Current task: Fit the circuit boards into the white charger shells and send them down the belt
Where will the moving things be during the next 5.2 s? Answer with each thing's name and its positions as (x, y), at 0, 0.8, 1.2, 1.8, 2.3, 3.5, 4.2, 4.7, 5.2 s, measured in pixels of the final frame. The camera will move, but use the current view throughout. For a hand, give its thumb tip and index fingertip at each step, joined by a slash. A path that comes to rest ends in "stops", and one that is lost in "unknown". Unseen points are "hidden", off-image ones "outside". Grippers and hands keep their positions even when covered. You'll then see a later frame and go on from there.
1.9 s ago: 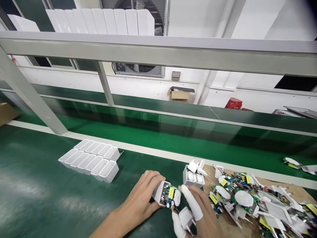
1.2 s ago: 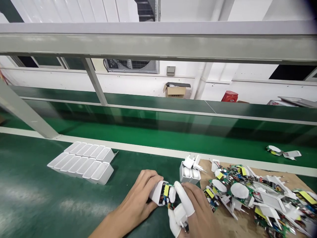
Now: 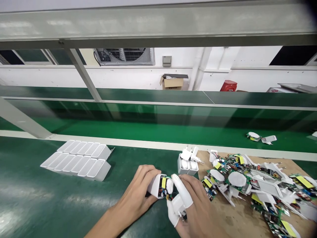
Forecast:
white charger shell: (156, 186) (163, 187) (163, 188) (164, 186) (162, 191) (156, 170) (175, 165) stops
circuit board with white plug: (165, 186) (161, 186) (160, 187) (161, 187) (158, 190) (157, 167) (176, 162) stops
white charger shell: (99, 170) (99, 170) (99, 170) (99, 170) (99, 170) (99, 170) (96, 174) (137, 172) (141, 185)
circuit board with white plug: (254, 137) (254, 137) (254, 137) (254, 137) (254, 137) (254, 137) (254, 137) (254, 137) (171, 135)
left hand: (155, 189)/(162, 175) (158, 196)/(154, 160) (156, 191)/(151, 161) (156, 191)/(157, 183) (158, 193)/(156, 184) (156, 175)/(151, 155) (111, 150)/(107, 151) (134, 172)/(131, 180) (142, 206)/(145, 179)
right hand: (180, 207)/(174, 179) (176, 197)/(164, 189) (172, 198)/(162, 194) (172, 198)/(161, 189) (170, 198)/(159, 189) (168, 201)/(162, 189) unknown

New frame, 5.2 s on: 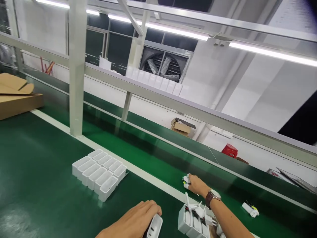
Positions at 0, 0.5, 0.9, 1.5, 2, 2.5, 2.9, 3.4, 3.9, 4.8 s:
white charger shell: (154, 227) (153, 222) (157, 216) (159, 223) (164, 230) (164, 231) (165, 232) (165, 234) (165, 234) (167, 235)
circuit board with white plug: (187, 181) (179, 237) outside outside (187, 233) (186, 234) (188, 233) (190, 234) (194, 232) (180, 229)
left hand: outside/(163, 220) (144, 237)/(162, 204) (149, 207)/(160, 210) (155, 237)/(161, 201) (158, 237)/(171, 203) (156, 236)/(174, 207) (158, 235)/(175, 208) (159, 237)/(175, 210) outside/(176, 209) outside/(166, 193)
right hand: (183, 182)/(185, 178) (184, 227)/(175, 217) outside/(178, 237) outside/(182, 237) outside/(191, 231) outside/(189, 229) outside/(189, 228) outside/(188, 229) outside/(191, 232) outside/(176, 237)

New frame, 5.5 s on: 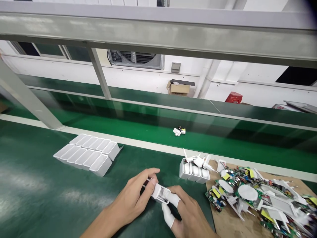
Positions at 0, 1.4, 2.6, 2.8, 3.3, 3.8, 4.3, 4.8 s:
white charger shell: (161, 194) (181, 174) hidden hidden hidden hidden hidden hidden
circuit board with white plug: (163, 194) (181, 170) hidden hidden hidden hidden hidden hidden
row of filled white chargers: (194, 172) (192, 172) (178, 164) (176, 160) (177, 153) (161, 123) (141, 127) (141, 127)
white charger shell: (101, 165) (101, 165) (101, 165) (101, 165) (101, 165) (101, 165) (95, 165) (141, 171)
circuit board with white plug: (179, 131) (179, 131) (179, 131) (179, 131) (179, 131) (179, 131) (179, 131) (154, 217)
left hand: (153, 180)/(160, 174) (172, 176)/(175, 151) (185, 178)/(161, 138) (181, 172)/(161, 137) (177, 159)/(167, 128) (168, 125)/(148, 111) (105, 157)/(100, 152) (137, 183)/(137, 186)
right hand: (173, 205)/(162, 192) (225, 177)/(227, 161) (190, 184)/(187, 167) (182, 192)/(185, 165) (176, 192)/(176, 165) unknown

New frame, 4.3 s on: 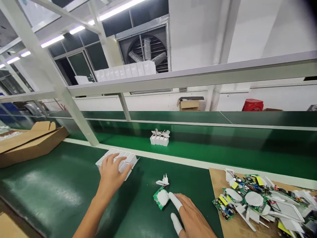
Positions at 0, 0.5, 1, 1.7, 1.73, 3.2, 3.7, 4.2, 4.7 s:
white charger shell: (122, 169) (154, 176) (170, 184) (170, 186) (170, 186) (169, 185) (169, 183) (173, 190) (173, 191)
circuit board with white plug: (161, 198) (167, 197) (186, 196) (188, 195) (188, 194) (188, 197) (189, 186) (183, 188) (181, 190)
left hand: (129, 162)/(126, 159) (150, 183)/(150, 185) (175, 200)/(172, 179) (174, 200)/(173, 170) (174, 200)/(173, 170) (174, 202)/(173, 170) (169, 191)/(167, 164) (174, 195)/(177, 177) (172, 192)/(179, 174)
right hand: (183, 226)/(169, 203) (173, 204)/(167, 200) (195, 208)/(189, 185) (203, 206)/(192, 184) (202, 205)/(191, 183) (196, 205)/(187, 184) (192, 194)/(194, 178) (193, 200)/(189, 179) (192, 202)/(186, 177)

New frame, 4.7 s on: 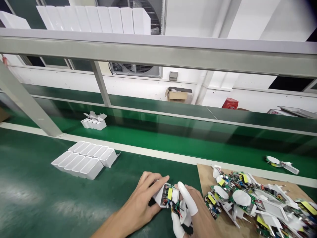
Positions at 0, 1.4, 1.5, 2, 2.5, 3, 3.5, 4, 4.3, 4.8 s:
white charger shell: (160, 195) (162, 195) (162, 196) (162, 196) (162, 197) (162, 198) (164, 199) (164, 201) (165, 200) (168, 201)
left hand: (159, 197)/(170, 177) (162, 199)/(171, 179) (162, 199)/(171, 179) (163, 203)/(170, 180) (162, 201)/(170, 181) (163, 202)/(171, 182) (164, 205)/(171, 183) (160, 189)/(163, 172) (157, 192)/(162, 170) (163, 229)/(168, 179)
right hand: (183, 208)/(181, 182) (183, 209)/(178, 185) (183, 209)/(178, 186) (181, 208)/(179, 186) (183, 209)/(179, 186) (182, 209)/(178, 186) (177, 211)/(175, 189) (177, 208)/(169, 194) (180, 209)/(172, 193) (182, 207)/(173, 191)

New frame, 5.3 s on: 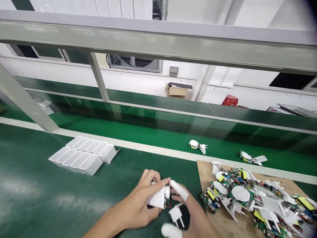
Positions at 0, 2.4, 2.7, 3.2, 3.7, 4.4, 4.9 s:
white charger shell: (158, 198) hidden (148, 190) (152, 177) (156, 189) (157, 190) (159, 190)
circuit board with white plug: (167, 196) (235, 170) (231, 178) hidden hidden hidden hidden
circuit board with white plug: hidden hidden (161, 208) (174, 188) (169, 192) stops
left hand: (153, 208)/(174, 181) (244, 174)/(231, 164) (208, 176)/(206, 158) (155, 189)/(155, 167) (158, 197)/(164, 175) (159, 197)/(166, 180) (161, 197)/(167, 181)

